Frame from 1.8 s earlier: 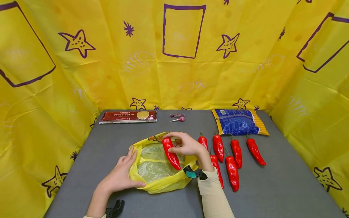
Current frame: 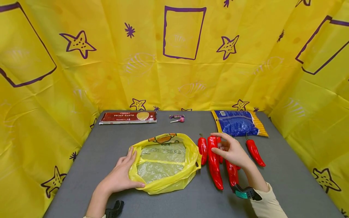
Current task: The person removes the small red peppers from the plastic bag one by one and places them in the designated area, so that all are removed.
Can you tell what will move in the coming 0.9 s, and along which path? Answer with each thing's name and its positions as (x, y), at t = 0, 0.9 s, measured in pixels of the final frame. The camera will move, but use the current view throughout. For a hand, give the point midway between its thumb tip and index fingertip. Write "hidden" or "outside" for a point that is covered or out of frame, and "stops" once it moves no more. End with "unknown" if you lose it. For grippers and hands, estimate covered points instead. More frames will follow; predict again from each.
small red pepper: (213, 152) (252, 173)
right hand: (210, 143) (250, 163)

